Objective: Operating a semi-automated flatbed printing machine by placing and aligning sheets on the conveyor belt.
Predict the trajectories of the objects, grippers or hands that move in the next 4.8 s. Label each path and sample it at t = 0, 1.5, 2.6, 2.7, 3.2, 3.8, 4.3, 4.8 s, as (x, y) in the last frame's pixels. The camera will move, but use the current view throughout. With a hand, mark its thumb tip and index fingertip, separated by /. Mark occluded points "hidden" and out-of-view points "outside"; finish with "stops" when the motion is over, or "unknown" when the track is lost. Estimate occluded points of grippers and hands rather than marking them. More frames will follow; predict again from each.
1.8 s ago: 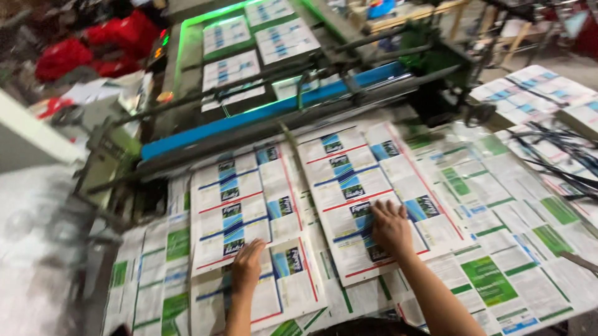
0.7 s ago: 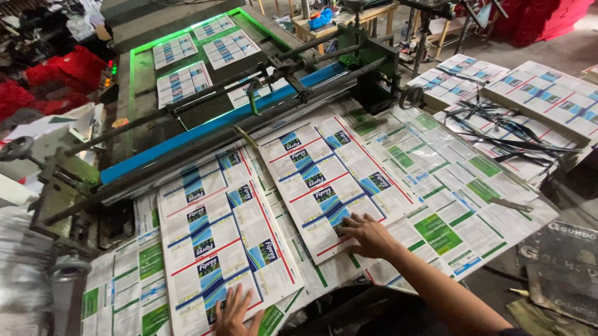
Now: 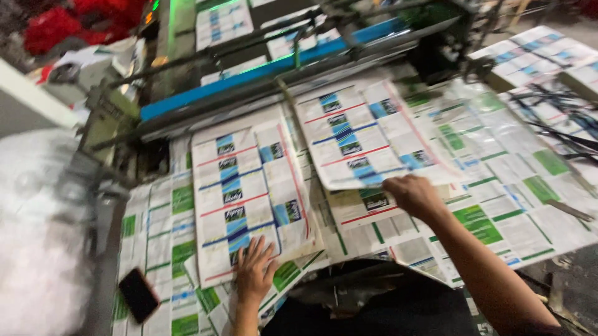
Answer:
printed Fipros sheet: (250, 201) (236, 190) (239, 166) (239, 166) (224, 59) stops
printed Fipros sheet: (372, 135) (296, 27) stops
printed Fipros sheet: (374, 207) (374, 207) (374, 207) (374, 207) (374, 207) (374, 207) (378, 152) (367, 136)
left hand: (276, 260)/(271, 244) (264, 247)/(263, 249) (255, 228)/(263, 219) (254, 223)/(263, 214) (273, 223)/(270, 212) (282, 265)/(279, 249) (274, 253)/(272, 247) (271, 265)/(270, 254)
right hand: (389, 193)/(383, 192) (371, 171)/(367, 157) (370, 168)/(368, 156) (372, 168)/(370, 156) (370, 167)/(369, 160) (373, 187)/(368, 179) (383, 223)/(377, 205) (384, 198)/(384, 195)

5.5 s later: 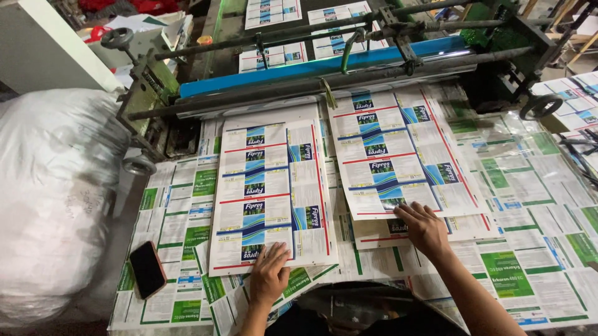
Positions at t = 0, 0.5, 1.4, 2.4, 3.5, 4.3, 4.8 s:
printed Fipros sheet: (271, 194) (271, 194) (271, 194) (269, 195) (273, 154) (281, 48) (281, 48)
printed Fipros sheet: (402, 154) (407, 148) outside stops
printed Fipros sheet: (411, 231) (411, 231) (411, 231) (411, 231) (411, 231) (411, 231) (417, 167)
left hand: (285, 263)/(288, 250) (282, 265)/(284, 253) (280, 269)/(281, 254) (269, 265)/(280, 254) (285, 209)/(289, 199) (291, 264)/(287, 240) (291, 260)/(287, 242)
right hand: (412, 218)/(397, 208) (398, 206)/(390, 192) (405, 206)/(389, 187) (402, 203)/(393, 188) (403, 202)/(394, 188) (397, 246)/(396, 219) (410, 231)/(406, 226)

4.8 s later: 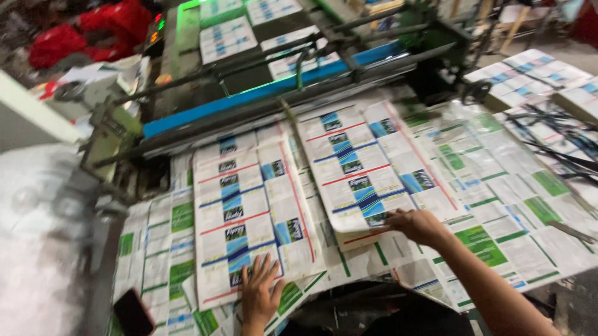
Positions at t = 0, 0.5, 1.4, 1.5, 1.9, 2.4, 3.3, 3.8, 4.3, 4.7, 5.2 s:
printed Fipros sheet: (252, 224) (252, 224) (252, 224) (252, 224) (252, 224) (273, 194) (225, 196) (246, 172) (228, 83) stops
printed Fipros sheet: (374, 168) (372, 161) (364, 140) (365, 139) (368, 129) (294, 56) stops
left hand: (283, 279)/(276, 262) (279, 275)/(279, 272) (278, 273)/(278, 271) (278, 274)/(277, 272) (278, 279)/(275, 276) (269, 276)/(268, 271) (271, 266)/(273, 260) (260, 235)/(263, 226) (273, 248)/(271, 238) (287, 279)/(278, 264) (294, 281)/(282, 263)
right hand: (391, 227)/(387, 223) (404, 229)/(388, 222) (386, 207)/(373, 197) (383, 203)/(371, 193) (379, 194)/(368, 181) (377, 198)/(368, 186) (378, 188)/(371, 182) (378, 193)/(371, 184) (374, 193)/(369, 185) (379, 199)/(373, 190) (393, 236)/(387, 226)

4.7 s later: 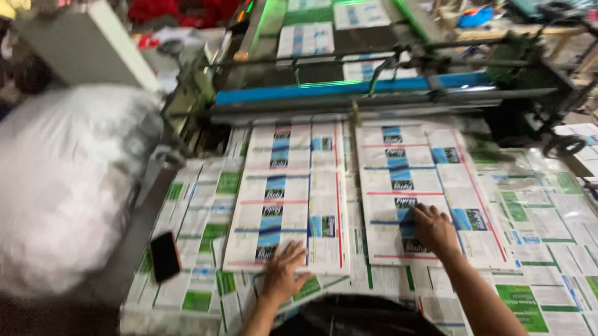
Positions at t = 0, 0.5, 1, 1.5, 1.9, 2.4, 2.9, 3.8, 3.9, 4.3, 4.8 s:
printed Fipros sheet: (285, 222) (285, 222) (285, 222) (285, 222) (285, 222) (285, 222) (292, 181) (295, 165) (296, 163) (313, 71) (313, 71)
printed Fipros sheet: (425, 191) (425, 191) (427, 181) (427, 176) (431, 166) (420, 150) (388, 62) stops
left hand: (308, 270)/(303, 252) (315, 273)/(307, 253) (309, 264)/(307, 254) (307, 263)/(306, 253) (307, 263)/(306, 255) (305, 262)/(305, 255) (299, 233)/(297, 234) (302, 220)/(311, 215) (302, 214)/(311, 209) (309, 227)/(310, 216) (313, 274)/(307, 247)
right hand: (419, 220)/(415, 210) (425, 261)/(420, 249) (442, 236)/(434, 235) (434, 248)/(420, 237) (427, 227)/(414, 216) (422, 214)/(414, 195) (427, 211)/(421, 199) (425, 211)/(423, 199) (425, 212)/(423, 200) (426, 212)/(424, 203) (420, 224)/(421, 212)

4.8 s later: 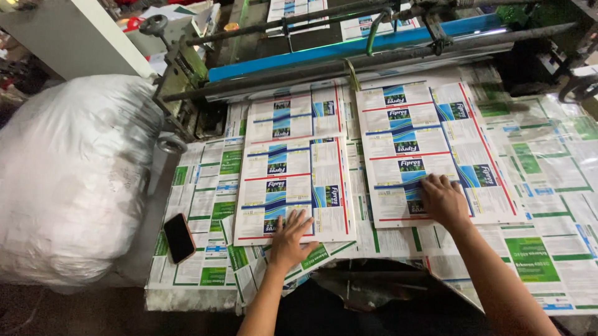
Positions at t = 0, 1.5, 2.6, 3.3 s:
printed Fipros sheet: (292, 189) (292, 189) (292, 189) (302, 148)
printed Fipros sheet: (432, 154) (430, 141) (422, 117) (415, 97)
left hand: (318, 244)/(312, 219) (311, 231)/(310, 218) (309, 234)/(309, 222) (301, 213)/(306, 209)
right hand: (426, 190)/(427, 178) (439, 211)/(424, 202) (428, 183)/(419, 167) (430, 177)/(427, 169)

